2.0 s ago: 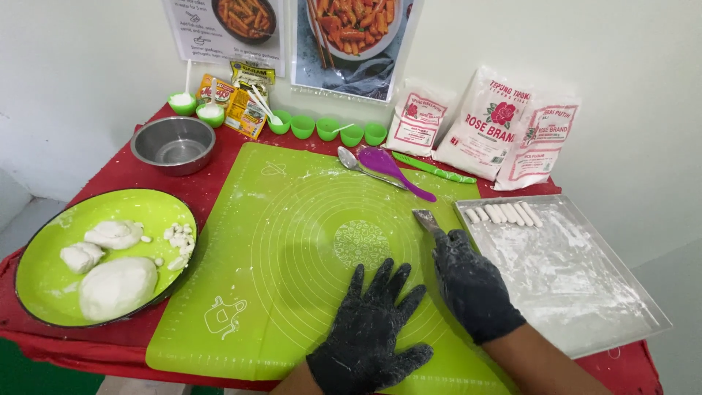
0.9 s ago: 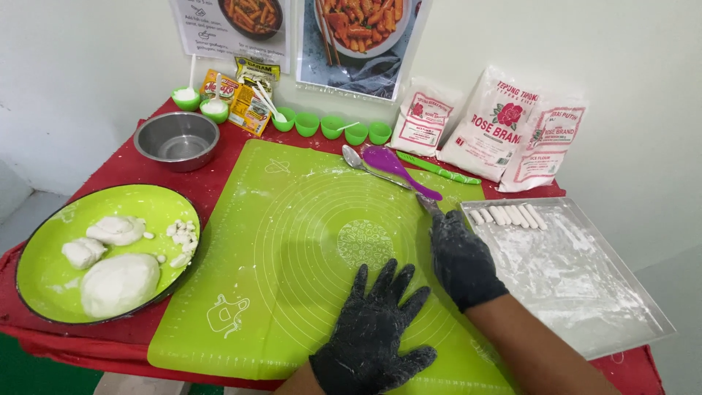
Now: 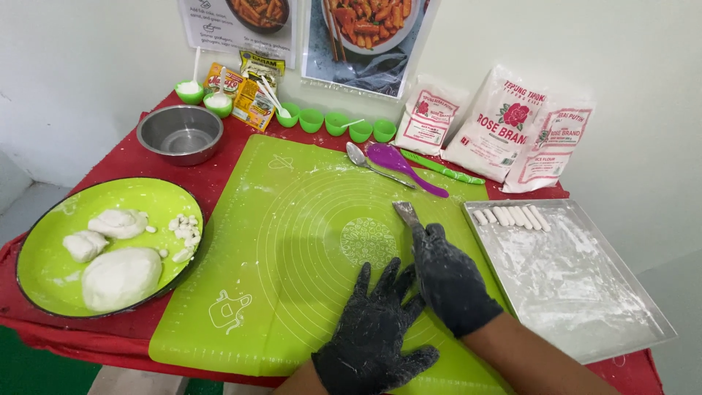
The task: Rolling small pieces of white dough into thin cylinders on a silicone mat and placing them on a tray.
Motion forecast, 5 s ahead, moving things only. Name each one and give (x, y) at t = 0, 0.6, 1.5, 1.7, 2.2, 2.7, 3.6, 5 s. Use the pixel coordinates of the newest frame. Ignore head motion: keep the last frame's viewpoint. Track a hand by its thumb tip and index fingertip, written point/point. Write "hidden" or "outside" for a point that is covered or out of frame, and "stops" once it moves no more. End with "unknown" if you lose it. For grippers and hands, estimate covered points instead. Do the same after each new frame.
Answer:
metal scraper with wooden handle: (411, 218) (403, 224) (389, 226) (385, 231) (367, 194) (331, 249) (297, 238) (318, 185)
left hand: (437, 353)/(436, 284) (436, 354)/(436, 284) (436, 355)/(433, 280) (434, 355)/(431, 282) (433, 354)/(424, 276) (365, 337)/(351, 270) (370, 345)/(351, 268) (364, 337)/(351, 272)
right hand: (428, 252)/(416, 223) (412, 261)/(403, 225) (414, 256)/(406, 234) (408, 270)/(396, 239) (383, 227)/(377, 198) (364, 292)/(353, 267) (329, 276)/(316, 253) (339, 211)/(318, 184)

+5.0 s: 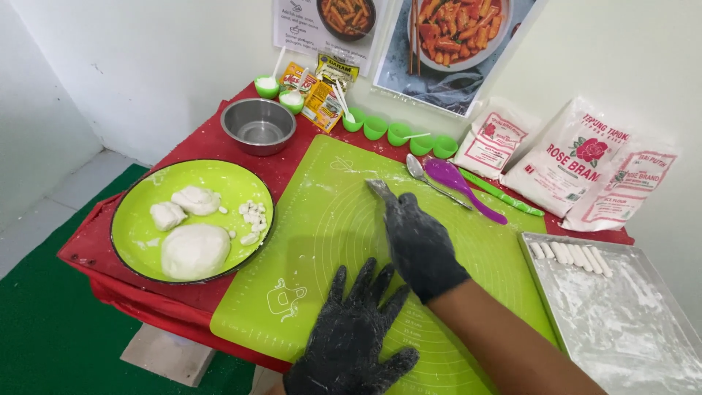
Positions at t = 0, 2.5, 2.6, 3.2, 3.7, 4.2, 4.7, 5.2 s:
metal scraper with wooden handle: (383, 192) (437, 195) (440, 201) (416, 162) (411, 195) (464, 174) (456, 183) (456, 181)
left hand: (417, 352)/(408, 284) (417, 357)/(411, 288) (419, 357)/(412, 288) (418, 357)/(412, 287) (420, 357)/(412, 286) (419, 356)/(412, 286) (423, 322)/(416, 253) (404, 173)/(401, 154)
right hand: (398, 221)/(384, 191) (455, 225)/(449, 202) (460, 231)/(451, 208) (431, 186)/(424, 172) (431, 216)/(424, 195) (481, 195)/(475, 173) (478, 209)/(467, 181) (476, 201)/(466, 185)

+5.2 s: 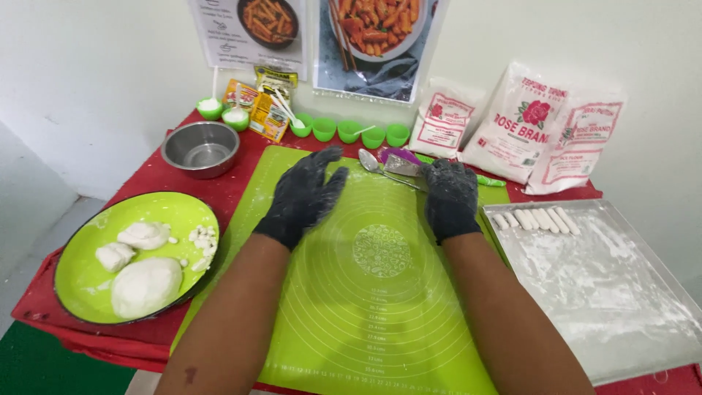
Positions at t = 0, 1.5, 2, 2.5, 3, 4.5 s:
metal scraper with wooden handle: (410, 168) (427, 180) stops
small lump of white dough: (114, 256) (114, 256) (122, 256) (136, 257) (261, 152) hidden
left hand: (344, 171)/(341, 153) (310, 149)/(315, 143) (288, 148)/(292, 145) (261, 171)/(267, 166) (298, 152)/(304, 146) (372, 202)/(385, 186)
right hand: (435, 184)/(423, 170) (305, 196)/(292, 172) (126, 252)/(95, 245) (139, 252)/(102, 254) (242, 150)/(229, 138) (407, 184)/(403, 193)

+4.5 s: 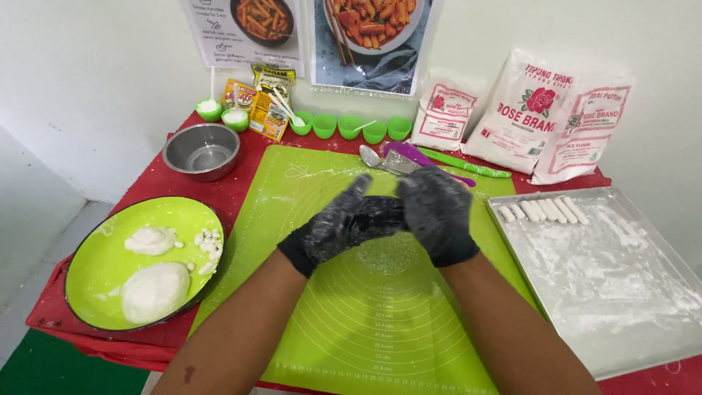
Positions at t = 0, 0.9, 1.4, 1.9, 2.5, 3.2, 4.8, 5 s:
small lump of white dough: hidden hidden (405, 209) hidden hidden (411, 180) hidden (322, 194)
left hand: (363, 203)/(377, 186) (323, 147)/(330, 186) (350, 165)/(392, 182) (350, 171)/(384, 184) (338, 157)/(364, 182) (354, 169)/(396, 191) (336, 163)/(363, 174) (318, 151)/(340, 182)
right hand: (399, 183)/(396, 192) (354, 219)/(362, 163) (372, 206)/(375, 183) (346, 223)/(348, 167) (337, 231)/(341, 179) (407, 208)/(401, 189) (343, 231)/(346, 181) (353, 220)/(358, 160)

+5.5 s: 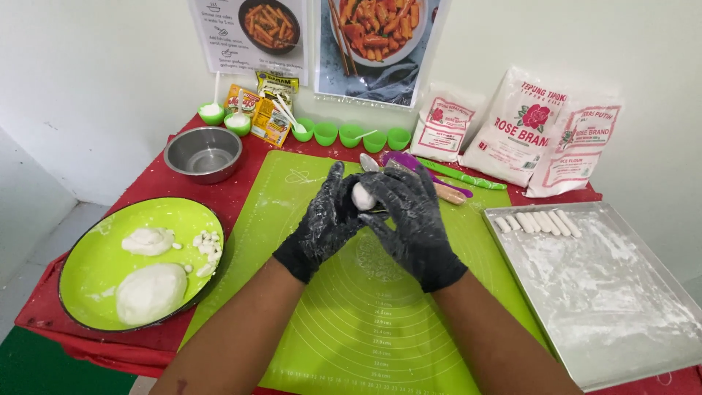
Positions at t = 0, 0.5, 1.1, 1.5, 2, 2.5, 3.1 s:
small lump of white dough: (363, 195) (376, 198) (382, 197) (372, 194) stops
left hand: (351, 162)/(372, 177) (378, 187)/(384, 186) (379, 192)/(386, 194) (372, 186)/(380, 182) (377, 190)/(372, 176) (379, 197)/(374, 180) (377, 201)/(376, 183)
right hand: (358, 218)/(365, 181) (360, 208)/(370, 172) (365, 211)/(376, 175) (363, 208)/(376, 174) (374, 201)/(381, 170) (375, 202)/(383, 173) (378, 205)/(379, 183)

